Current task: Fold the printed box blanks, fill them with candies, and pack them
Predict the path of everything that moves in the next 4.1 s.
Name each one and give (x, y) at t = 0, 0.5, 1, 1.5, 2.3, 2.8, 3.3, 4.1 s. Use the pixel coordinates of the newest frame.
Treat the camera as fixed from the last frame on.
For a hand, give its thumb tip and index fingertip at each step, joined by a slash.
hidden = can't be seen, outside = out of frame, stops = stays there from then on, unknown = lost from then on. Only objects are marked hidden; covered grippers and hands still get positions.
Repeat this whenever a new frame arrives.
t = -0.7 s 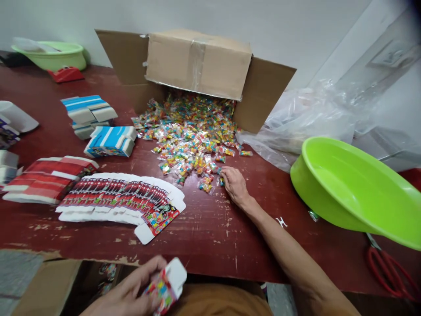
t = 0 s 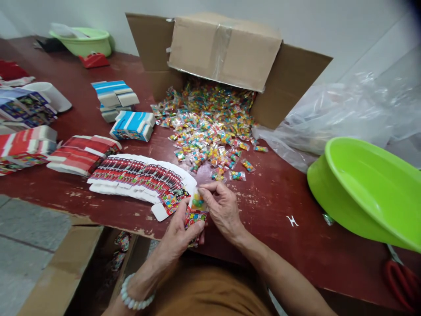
colorful printed candy box: (195, 219) (190, 221) (194, 226) (190, 226) (188, 230) (190, 234) (190, 238) (189, 231)
left hand: (207, 218)/(200, 202) (188, 197)/(195, 195) (194, 201)/(196, 195) (195, 201)/(200, 195) (188, 208)/(194, 198) (193, 206)/(199, 198) (196, 207)/(205, 213) (191, 209)/(195, 195)
right hand: (203, 190)/(201, 191) (203, 202)/(201, 191) (201, 211)/(200, 204) (195, 209)/(197, 210) (196, 208)/(193, 209) (194, 220)/(194, 218) (195, 222)/(196, 220) (193, 214)/(193, 207)

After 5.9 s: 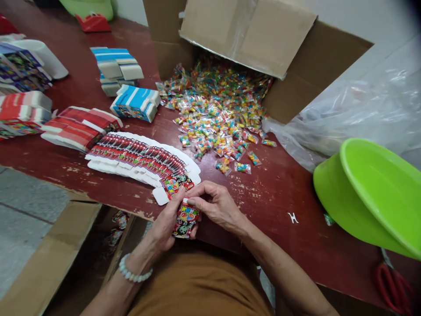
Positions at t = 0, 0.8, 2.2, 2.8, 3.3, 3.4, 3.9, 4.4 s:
colorful printed candy box: (176, 184) (176, 184) (178, 206) (179, 216) (184, 208) (183, 208) (188, 200) (186, 210)
right hand: (188, 199)/(190, 202) (193, 184)/(196, 171) (197, 179)/(194, 182) (191, 193)/(188, 173) (187, 198)/(186, 188) (187, 199)/(185, 188) (191, 189)/(194, 182) (193, 187)/(196, 191)

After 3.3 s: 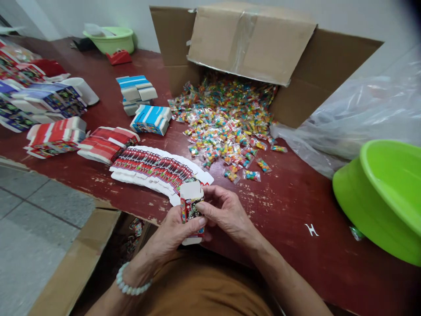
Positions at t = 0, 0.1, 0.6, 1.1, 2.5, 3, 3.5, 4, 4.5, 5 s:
colorful printed candy box: (192, 215) (192, 215) (196, 208) (195, 218) (193, 216) (195, 219) (198, 223) (199, 222) (201, 222) (205, 228)
left hand: (208, 218)/(211, 215) (209, 219)/(211, 218) (208, 212)/(203, 202) (193, 203)/(192, 198) (195, 196)/(203, 192) (198, 197)/(208, 201) (201, 200)/(207, 196) (199, 199)/(209, 200) (206, 210)/(205, 194) (213, 216)/(213, 202)
right hand: (194, 206)/(194, 195) (195, 207)/(193, 196) (199, 197)/(202, 190) (201, 195)/(204, 199) (201, 198)/(202, 201) (200, 200)/(198, 201) (203, 205)/(201, 208) (205, 206)/(198, 206) (209, 204)/(205, 205) (214, 209)/(207, 212)

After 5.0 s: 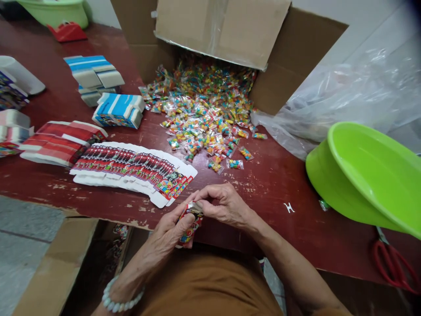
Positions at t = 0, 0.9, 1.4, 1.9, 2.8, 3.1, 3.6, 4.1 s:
colorful printed candy box: (189, 225) (187, 223) (190, 226) (191, 220) (195, 214) (188, 204) (192, 207) (193, 216)
left hand: (196, 211)/(198, 196) (188, 202)/(196, 197) (191, 204)/(198, 195) (185, 198)/(192, 187) (207, 224)/(206, 213) (206, 208)/(197, 195) (209, 211)/(203, 203) (196, 199)/(203, 200)
right hand: (197, 204)/(190, 208) (194, 202)/(188, 205) (194, 206)/(193, 211) (194, 208)/(187, 198) (229, 161)/(229, 158) (228, 169)/(230, 169) (198, 196)/(196, 182) (192, 201)/(195, 199)

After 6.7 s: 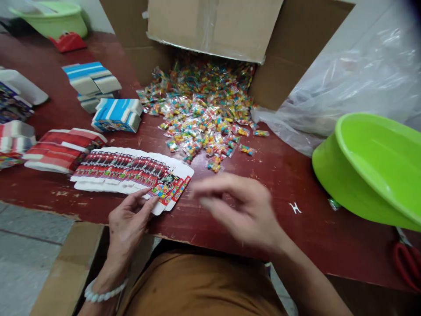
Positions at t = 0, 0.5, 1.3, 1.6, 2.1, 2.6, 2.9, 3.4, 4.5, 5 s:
colorful printed candy box: (168, 189) (165, 198) (169, 216) (181, 207) (182, 217) (178, 222) (180, 222) (182, 222) (157, 262) (173, 231)
small wrapped candy: hidden hidden hidden hidden hidden hidden hidden hidden (209, 191) (184, 210)
left hand: (158, 195)/(150, 189) (161, 208)/(159, 201) (194, 213)/(191, 212) (190, 206)/(176, 186) (186, 209)/(173, 192) (178, 201)/(178, 190) (177, 197)/(195, 203) (181, 199)/(195, 196) (166, 255)/(170, 244) (186, 231)/(187, 209)
right hand: (201, 197)/(192, 190) (181, 175)/(183, 182) (177, 205)/(175, 198) (188, 192)/(188, 186) (187, 193)/(189, 191) (187, 196)/(190, 197) (186, 198)/(189, 199) (186, 199)/(188, 199) (214, 182)/(212, 184) (183, 207)/(183, 204)

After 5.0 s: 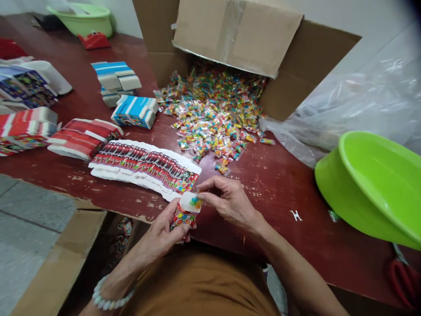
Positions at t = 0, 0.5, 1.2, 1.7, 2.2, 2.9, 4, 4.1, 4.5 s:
colorful printed candy box: (185, 218) (183, 218) (185, 219) (183, 221) (183, 219) (182, 221) (180, 224) (179, 224) (177, 220)
left hand: (195, 222)/(195, 203) (184, 199)/(194, 199) (188, 198)/(194, 196) (184, 195)/(196, 200) (182, 194)/(187, 189) (178, 196)/(192, 189) (183, 197)/(194, 190) (181, 197)/(193, 191) (171, 197)/(182, 189)
right hand: (194, 198)/(194, 196) (190, 209)/(190, 191) (189, 204)/(189, 195) (189, 203)/(183, 202) (186, 206)/(182, 206) (182, 206)/(186, 208) (183, 208)/(185, 212) (182, 211)/(180, 213) (183, 232)/(174, 198)

